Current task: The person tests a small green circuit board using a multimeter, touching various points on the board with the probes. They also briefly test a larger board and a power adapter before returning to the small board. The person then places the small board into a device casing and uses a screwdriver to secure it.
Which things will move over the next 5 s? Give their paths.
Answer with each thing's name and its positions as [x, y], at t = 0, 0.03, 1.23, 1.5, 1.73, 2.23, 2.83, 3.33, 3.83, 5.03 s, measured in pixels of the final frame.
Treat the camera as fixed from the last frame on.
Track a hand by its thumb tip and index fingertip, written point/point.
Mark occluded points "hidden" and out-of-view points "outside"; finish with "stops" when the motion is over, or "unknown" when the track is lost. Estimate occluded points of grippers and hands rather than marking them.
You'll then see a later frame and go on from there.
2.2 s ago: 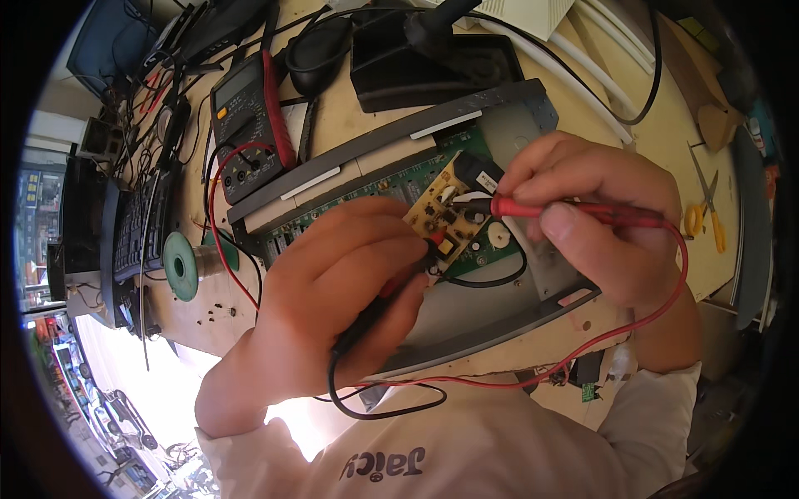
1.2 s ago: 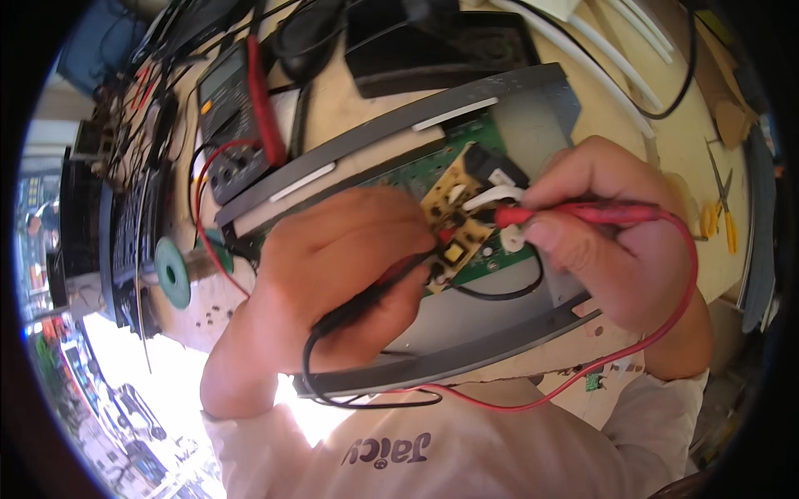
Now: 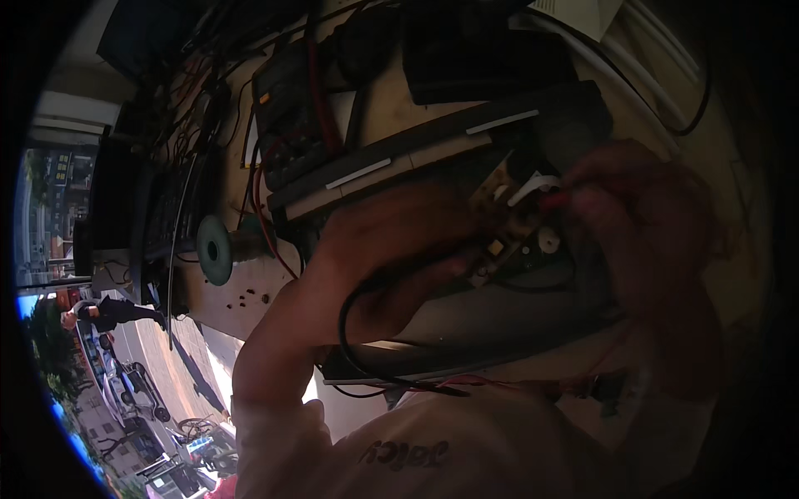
red multimeter probe: [587, 193] [601, 194] [598, 194] [592, 180] [577, 188] [581, 195] [595, 207] [587, 224] [605, 233] [625, 159]
black multimeter probe: [412, 264] [415, 261] [428, 273] [427, 271] [424, 273] [425, 274] [424, 274] [424, 274] [469, 293] [415, 250]
left hand: [459, 261]/[480, 223] [458, 263]/[479, 224] [468, 269]/[480, 234] [471, 267]/[477, 234] [467, 268]/[473, 235] [470, 271]/[476, 234] [471, 270]/[473, 235] [469, 270]/[477, 234] [489, 274]/[495, 237] [452, 257]/[464, 225]
right hand: [581, 194]/[566, 183] [583, 196]/[569, 187] [547, 206]/[556, 195] [529, 195]/[545, 192] [528, 201]/[547, 201] [539, 205]/[550, 204] [537, 209]/[549, 196] [547, 221]/[552, 208] [589, 234]/[582, 223] [598, 190]/[600, 137]

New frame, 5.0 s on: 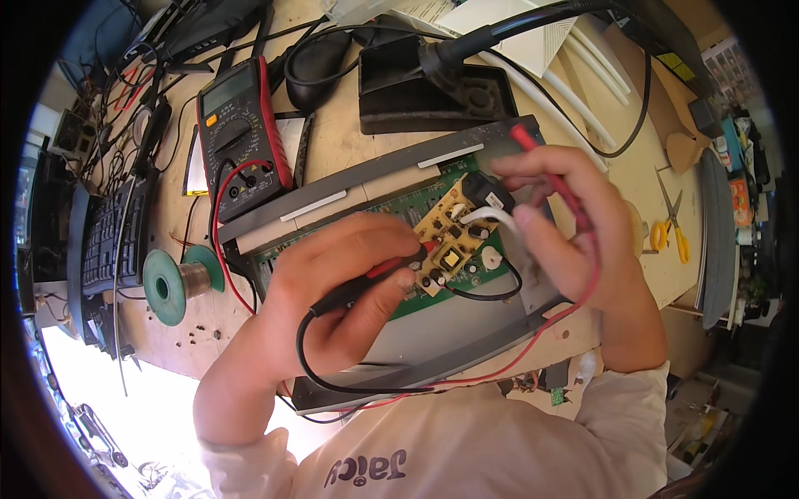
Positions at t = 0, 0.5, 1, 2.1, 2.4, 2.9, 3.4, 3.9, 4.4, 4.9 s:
small green and tan circuit board: [457, 232] [482, 236] [443, 293] [431, 283] [431, 289] [428, 292] [428, 291] [430, 291] [435, 291] [441, 290]
red multimeter probe: [554, 178] [607, 168] [503, 290] [513, 231] [489, 255] [476, 259] [511, 293] [498, 347] [496, 342] [515, 336]
black multimeter probe: [371, 276] [312, 247] [349, 271] [345, 294] [348, 311] [351, 315] [356, 325] [356, 332] [365, 336] [393, 330]
left hand: [404, 278]/[414, 249] [356, 245]/[364, 205] [381, 276]/[391, 246] [375, 300]/[398, 276] [385, 314]/[401, 297] [384, 308]/[401, 291] [389, 312]/[403, 295] [399, 312]/[407, 297] [411, 320]/[409, 295] [416, 317]/[422, 306]
right hand: [530, 206]/[532, 161] [512, 281]/[554, 247] [490, 338]/[498, 316] [464, 342]/[475, 265] [469, 356]/[469, 287] [468, 355]/[465, 291] [503, 347]/[503, 293] [484, 350]/[482, 338] [482, 350]/[477, 330] [498, 330]/[492, 326]

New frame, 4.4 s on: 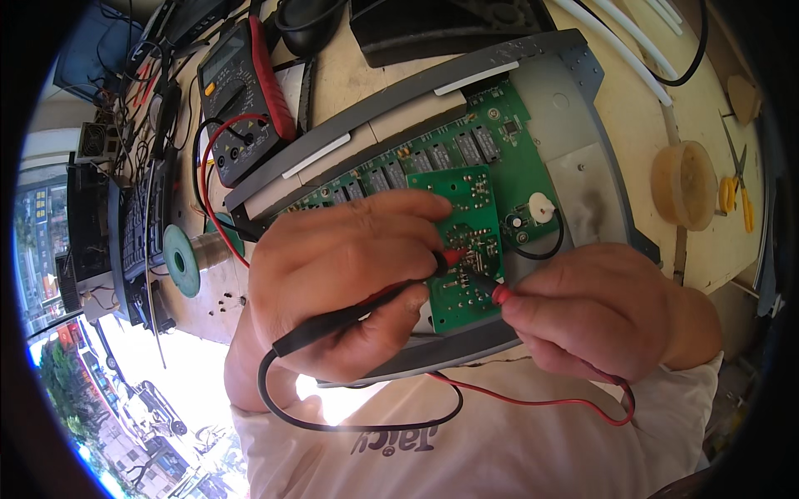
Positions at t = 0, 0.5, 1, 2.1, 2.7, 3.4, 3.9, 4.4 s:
red multimeter probe: [537, 318] [563, 307] [561, 301] [542, 313] [537, 317] [541, 318] [556, 305] [519, 197]
black multimeter probe: [362, 308] [405, 299] [408, 298] [365, 308] [360, 311] [359, 311] [361, 312] [392, 289]
left hand: [421, 289]/[420, 256] [433, 283]/[438, 270] [433, 281]/[436, 274] [418, 272]/[425, 258] [418, 282]/[424, 257] [418, 282]/[424, 255] [409, 284]/[417, 262] [442, 305]/[424, 280]
right hand: [521, 325]/[512, 302] [545, 297]/[535, 294] [544, 298]/[539, 288] [531, 328]/[515, 299] [526, 318]/[516, 305] [529, 318]/[519, 306] [525, 324]/[520, 299] [499, 290]/[468, 162]

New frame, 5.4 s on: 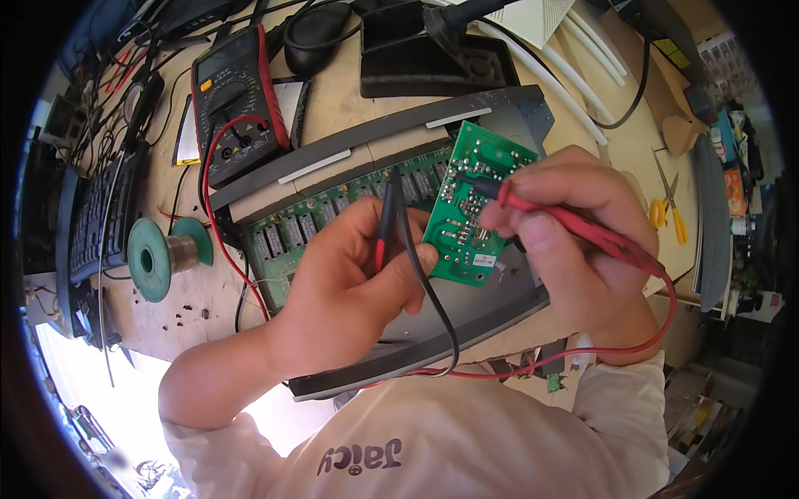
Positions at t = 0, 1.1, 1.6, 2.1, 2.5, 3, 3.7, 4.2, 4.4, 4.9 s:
small green and tan circuit board: [477, 203] [469, 205] [466, 205] [482, 210] [485, 211] [484, 214] [487, 212] [487, 216] [488, 219] [492, 231]
red multimeter probe: [564, 221] [557, 277] [544, 296] [619, 210] [588, 193] [586, 188] [594, 194] [601, 208] [608, 216] [625, 236]
black multimeter probe: [383, 233] [394, 247] [394, 247] [390, 239] [387, 228] [395, 232] [392, 232] [390, 231] [385, 220] [382, 210]
left hand: [434, 251]/[426, 233] [424, 268]/[420, 259] [424, 267]/[421, 256] [420, 269]/[419, 254] [419, 262]/[423, 254] [421, 261]/[429, 252] [420, 264]/[427, 252] [419, 260]/[430, 252] [414, 248]/[425, 240] [417, 236]/[422, 232]
right hand: [526, 226]/[512, 185] [505, 266]/[498, 247] [492, 272]/[496, 250] [557, 254]/[567, 181] [536, 218]/[551, 147] [530, 214]/[561, 142] [529, 219]/[570, 151] [527, 232]/[582, 178] [531, 239]/[591, 185] [541, 251]/[616, 216]

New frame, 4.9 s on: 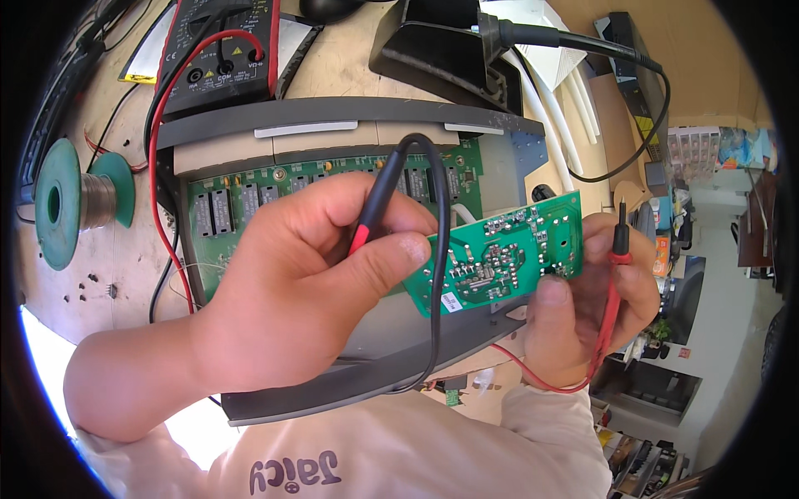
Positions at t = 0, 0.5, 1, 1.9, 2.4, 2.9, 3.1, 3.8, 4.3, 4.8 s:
small green and tan circuit board: [497, 256] [495, 259] [497, 258] [493, 252] [491, 236] [487, 238] [486, 236] [487, 237] [486, 236] [480, 225]
red multimeter probe: [615, 284] [615, 281] [615, 284] [614, 272] [574, 319] [566, 322] [567, 319] [565, 324] [561, 330] [578, 307]
black multimeter probe: [376, 203] [381, 195] [380, 196] [380, 196] [383, 208] [385, 210] [383, 211] [379, 206] [380, 204] [343, 217]
left hand: [414, 244]/[417, 240] [419, 233]/[417, 239] [419, 232]/[417, 239] [416, 234]/[414, 240] [419, 243]/[416, 242] [417, 249]/[419, 246] [415, 251]/[417, 247] [412, 245]/[413, 241] [413, 241]/[413, 240] [409, 250]/[402, 212]
right hand: [524, 282]/[618, 267] [529, 280]/[624, 260] [529, 282]/[621, 266] [551, 281]/[634, 253] [508, 329]/[529, 272] [492, 309]/[513, 270] [492, 316]/[517, 269] [493, 320]/[515, 274] [481, 310]/[500, 282] [529, 344]/[531, 285]

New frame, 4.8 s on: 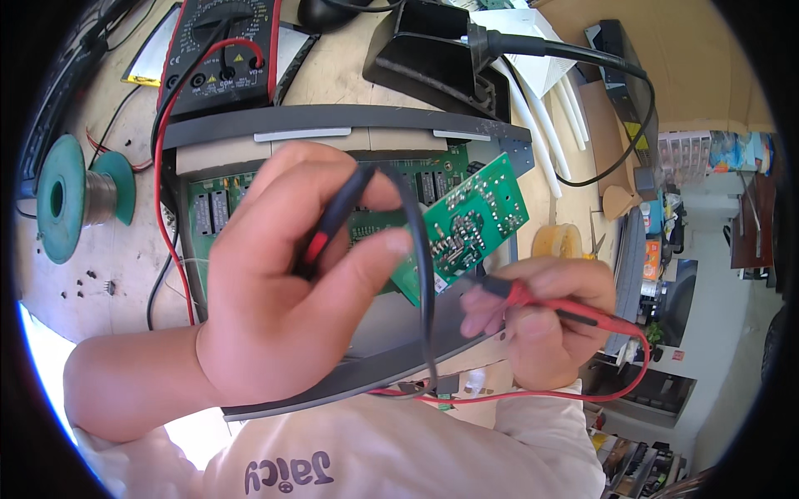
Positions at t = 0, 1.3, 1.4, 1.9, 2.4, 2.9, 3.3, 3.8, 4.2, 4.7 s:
small green and tan circuit board: [464, 228] [426, 256] [424, 257] [425, 261] [422, 261] [425, 260] [424, 261] [435, 262] stops
red multimeter probe: [562, 307] [524, 300] [520, 297] [517, 305] [525, 313] [518, 313] [514, 326] [536, 317] [530, 336] [518, 346]
black multimeter probe: [333, 221] [377, 213] [375, 214] [377, 218] [373, 217] [375, 218] [376, 218] [354, 220] [359, 283] [381, 340]
left hand: [396, 252]/[389, 216] [386, 248]/[382, 235] [382, 248]/[381, 237] [378, 248]/[379, 236] [374, 252]/[377, 230] [378, 255]/[377, 229] [377, 256]/[378, 234] [395, 258]/[398, 231] [387, 302]/[419, 267] [369, 304]/[409, 285]
right hand: [514, 343]/[515, 286] [469, 303]/[478, 278] [472, 301]/[477, 275] [473, 309]/[468, 288] [474, 311]/[467, 295] [466, 315]/[461, 290] [460, 322]/[458, 295] [496, 330]/[503, 291] [496, 344]/[486, 305] [474, 339]/[479, 325]

